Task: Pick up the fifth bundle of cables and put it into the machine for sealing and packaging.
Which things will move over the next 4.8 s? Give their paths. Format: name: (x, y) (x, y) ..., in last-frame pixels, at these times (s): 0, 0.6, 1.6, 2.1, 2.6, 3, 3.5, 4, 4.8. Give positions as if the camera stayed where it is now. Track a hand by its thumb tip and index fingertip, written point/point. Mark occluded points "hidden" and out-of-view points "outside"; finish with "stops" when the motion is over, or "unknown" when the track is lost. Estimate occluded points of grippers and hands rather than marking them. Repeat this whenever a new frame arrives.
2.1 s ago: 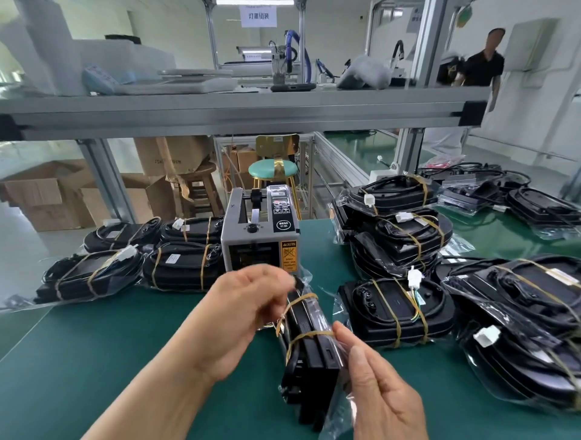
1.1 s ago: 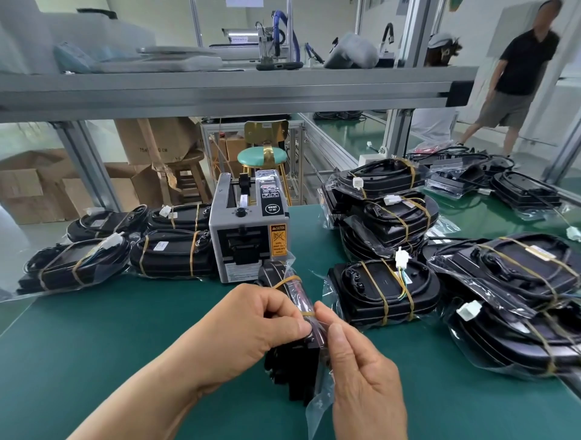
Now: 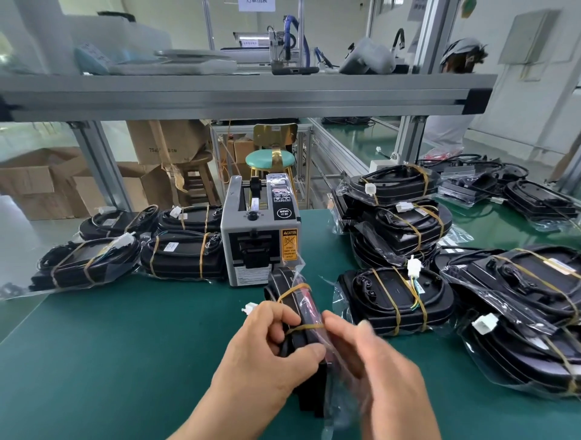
left hand: (321, 352)/(301, 310) (323, 355)/(307, 322) (255, 242)/(253, 243) (303, 264)/(293, 271) (304, 268)/(297, 275) (301, 271)/(291, 277) (309, 271)/(308, 278) (290, 288)/(291, 270) (254, 245)/(248, 246)
right hand: (345, 325)/(317, 317) (306, 258)/(313, 280) (304, 254)/(314, 274) (310, 253)/(319, 276) (310, 253)/(318, 275) (305, 252)/(314, 275) stops

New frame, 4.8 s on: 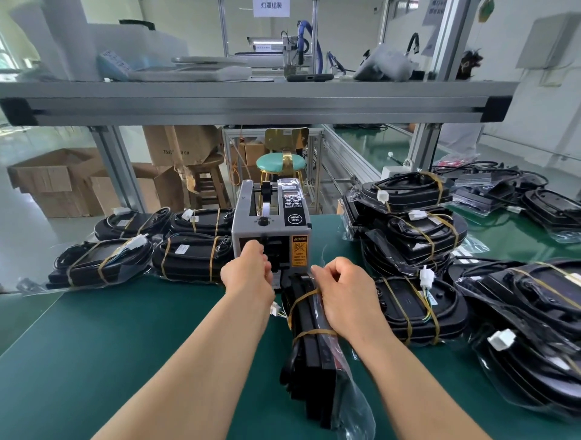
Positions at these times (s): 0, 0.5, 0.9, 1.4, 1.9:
bagged black unit with coiled cable and rubber bands: (311, 350) (310, 375) (301, 377) (297, 380) (295, 378)
left hand: (263, 251)/(258, 252) (308, 306)/(295, 314) (300, 311)/(293, 319) (294, 309)/(291, 320) (295, 311)/(287, 312)
right hand: (315, 260)/(321, 282) (312, 280)/(318, 308) (310, 286)/(316, 310) (305, 288)/(313, 315) (303, 289)/(309, 315)

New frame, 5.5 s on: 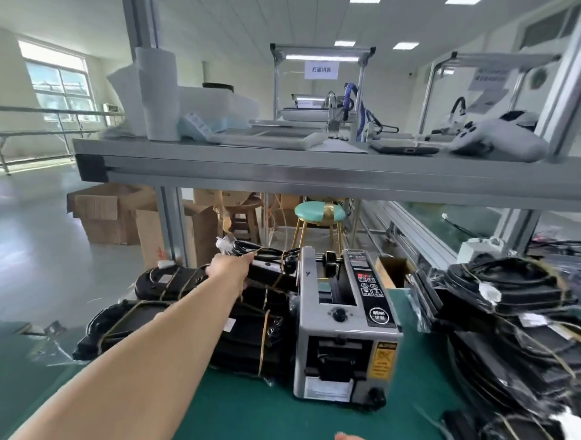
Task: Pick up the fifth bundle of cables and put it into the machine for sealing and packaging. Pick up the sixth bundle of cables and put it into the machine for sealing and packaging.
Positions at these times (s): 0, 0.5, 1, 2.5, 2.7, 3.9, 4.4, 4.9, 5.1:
bagged black unit with coiled cable and rubber bands: hidden hidden (252, 278) (262, 288) stops

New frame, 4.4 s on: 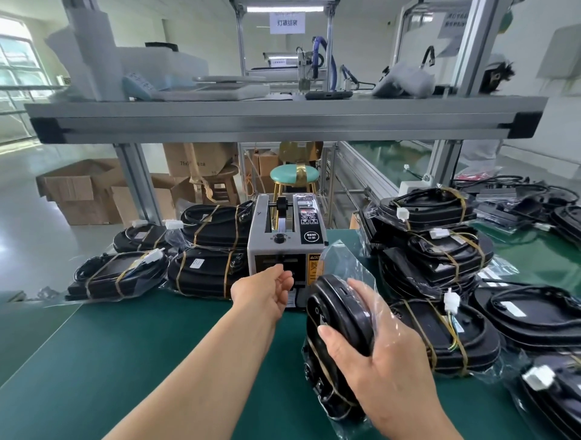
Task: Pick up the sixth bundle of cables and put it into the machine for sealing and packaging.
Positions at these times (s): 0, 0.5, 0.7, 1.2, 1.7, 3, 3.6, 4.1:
bagged black unit with coiled cable and rubber bands: (339, 345) (345, 351) (342, 352) (341, 352) (341, 356) (326, 358) (323, 358) (329, 345)
left hand: (281, 266)/(285, 271) (310, 279)/(302, 293) (332, 285)/(324, 304) (335, 295)/(331, 303) (329, 301)/(321, 312) (313, 313)/(299, 305) (310, 294)/(296, 299) (348, 375)/(317, 314)
right hand: (321, 343)/(336, 278) (319, 352)/(334, 286) (315, 353)/(329, 289) (309, 360)/(322, 288) (301, 360)/(320, 298) (294, 366)/(318, 286) (289, 363)/(312, 286) (317, 431)/(352, 315)

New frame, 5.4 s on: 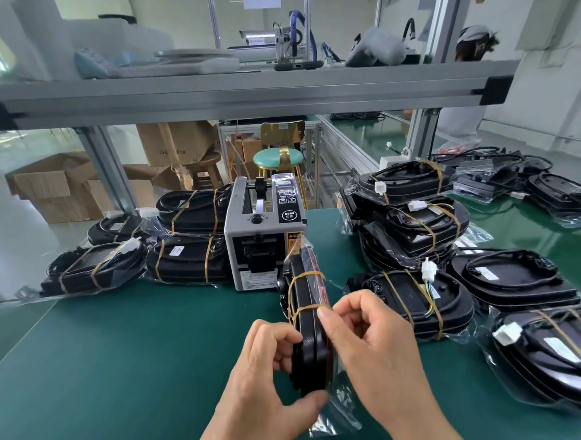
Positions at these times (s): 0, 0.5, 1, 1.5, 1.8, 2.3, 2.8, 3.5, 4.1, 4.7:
bagged black unit with coiled cable and rubber bands: (309, 322) (310, 323) (307, 321) (307, 323) (309, 322) (305, 322) (304, 323) (308, 303) (298, 306) (301, 315)
left hand: (326, 402)/(308, 344) (313, 304)/(314, 304) (259, 258)/(263, 263) (258, 250)/(255, 251) (296, 275)/(286, 284) (318, 306)/(311, 315) (311, 305)/(304, 315) (316, 292)/(294, 291) (312, 326)/(287, 301) (316, 341)/(287, 310)
right hand: (320, 310)/(329, 325) (316, 306)/(332, 323) (318, 304)/(327, 325) (318, 303)/(327, 324) (323, 301)/(328, 324) (319, 298)/(323, 321) (318, 300)/(321, 320) (308, 308)/(322, 323) (310, 306)/(322, 324) (301, 268)/(317, 277)

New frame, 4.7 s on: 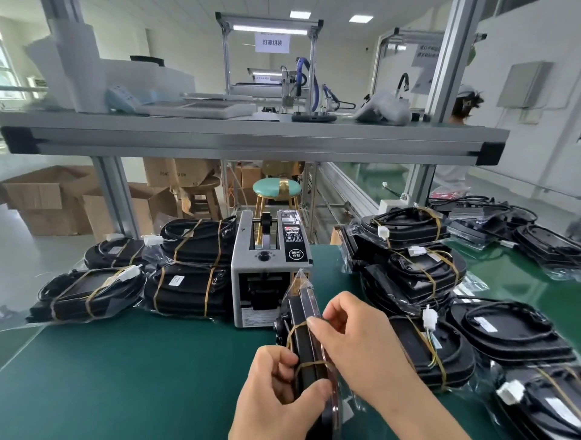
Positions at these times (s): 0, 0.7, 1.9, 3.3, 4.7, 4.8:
bagged black unit with coiled cable and rubber bands: (309, 363) (311, 370) (308, 369) (300, 369) (322, 387) (322, 367)
left hand: (327, 394)/(293, 356) (325, 391)/(294, 364) (262, 286)/(262, 287) (281, 295)/(276, 305) (300, 312)/(324, 310) (305, 322)/(319, 312)
right hand: (310, 312)/(325, 323) (313, 270)/(322, 294) (313, 281)/(323, 305) (294, 285)/(299, 303) (302, 370)/(302, 315) (305, 386)/(315, 306)

